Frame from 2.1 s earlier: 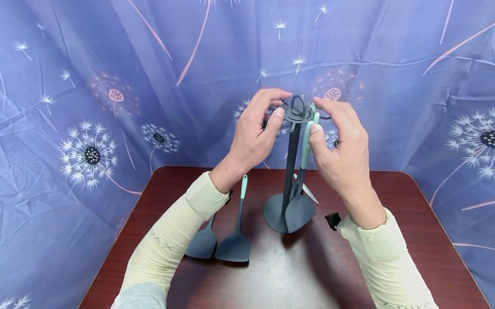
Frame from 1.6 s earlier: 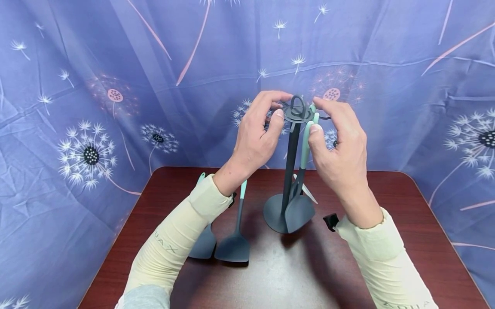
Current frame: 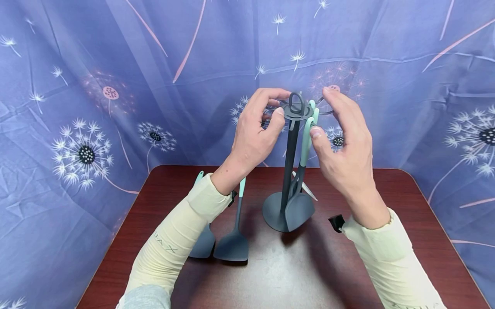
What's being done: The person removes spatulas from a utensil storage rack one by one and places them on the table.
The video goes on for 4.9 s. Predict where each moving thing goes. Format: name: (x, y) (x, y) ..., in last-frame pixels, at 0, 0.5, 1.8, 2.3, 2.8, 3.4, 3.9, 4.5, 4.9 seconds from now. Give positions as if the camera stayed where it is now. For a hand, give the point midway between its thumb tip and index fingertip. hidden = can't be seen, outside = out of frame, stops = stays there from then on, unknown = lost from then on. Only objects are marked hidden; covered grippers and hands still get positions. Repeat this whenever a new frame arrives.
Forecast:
right hand: (321, 107) (326, 115) (311, 148) (308, 156) stops

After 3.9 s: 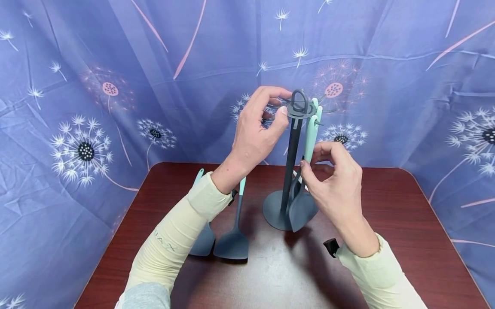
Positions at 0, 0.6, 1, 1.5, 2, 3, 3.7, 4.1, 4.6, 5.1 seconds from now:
gray spatula with mint handle: (302, 179) (304, 179) (305, 179) (306, 180) (311, 184) (328, 196) (339, 208) (344, 212) (347, 215) (341, 219)
right hand: (310, 157) (311, 157) (313, 157) (315, 158) (319, 161) (338, 171) (346, 179) (350, 181) (351, 182) (344, 185)

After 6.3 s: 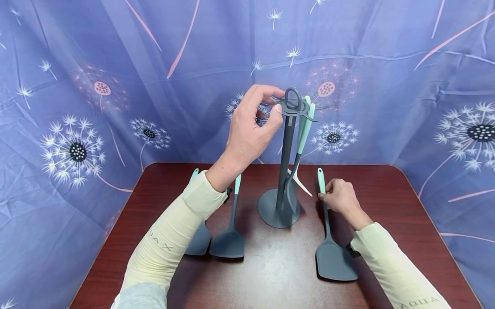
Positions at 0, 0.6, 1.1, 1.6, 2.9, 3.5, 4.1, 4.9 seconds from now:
right hand: (325, 194) (323, 200) (324, 201) (323, 201) (324, 201) (326, 191) (328, 176) (327, 163)

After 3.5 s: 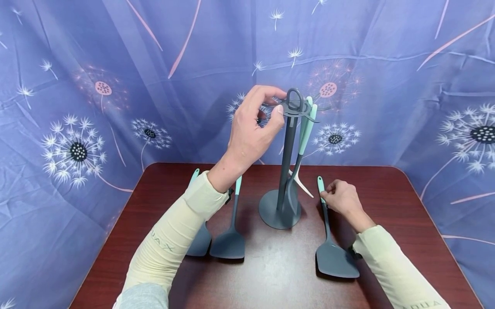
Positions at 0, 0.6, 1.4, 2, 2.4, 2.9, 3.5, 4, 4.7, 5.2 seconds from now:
right hand: (328, 192) (330, 177) (328, 164) (324, 161) (322, 158) (316, 155) (311, 153) (307, 152) (305, 152) (302, 153)

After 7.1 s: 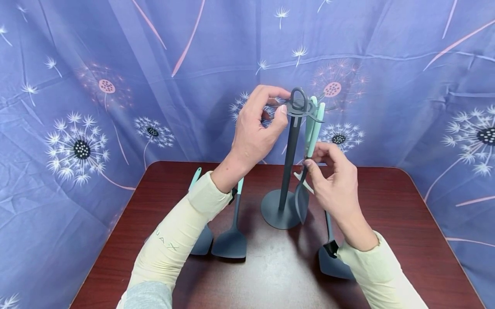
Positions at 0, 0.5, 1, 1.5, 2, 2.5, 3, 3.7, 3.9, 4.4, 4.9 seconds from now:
gray spatula with mint handle: (306, 169) (308, 169) (311, 169) (313, 169) (315, 169) (319, 171) (327, 172) (340, 173) (343, 174) (351, 176) (357, 181)
right hand: (310, 153) (313, 153) (316, 153) (319, 153) (321, 153) (326, 154) (334, 155) (348, 155) (351, 156) (358, 157) (365, 160)

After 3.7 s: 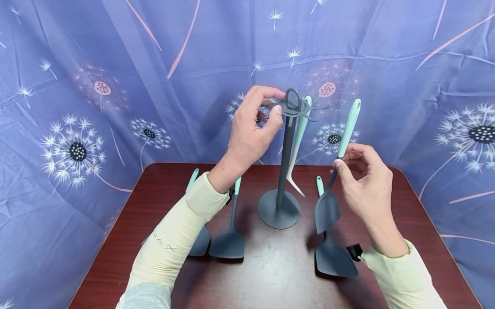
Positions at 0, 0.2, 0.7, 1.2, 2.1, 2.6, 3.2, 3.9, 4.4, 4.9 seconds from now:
gray spatula with mint handle: (335, 172) (338, 173) (346, 175) (352, 179) (363, 186) (367, 192) (369, 197) (367, 205) (365, 209) (365, 212)
right hand: (343, 154) (345, 155) (353, 156) (359, 159) (368, 164) (371, 170) (371, 175) (369, 180) (366, 185) (364, 189)

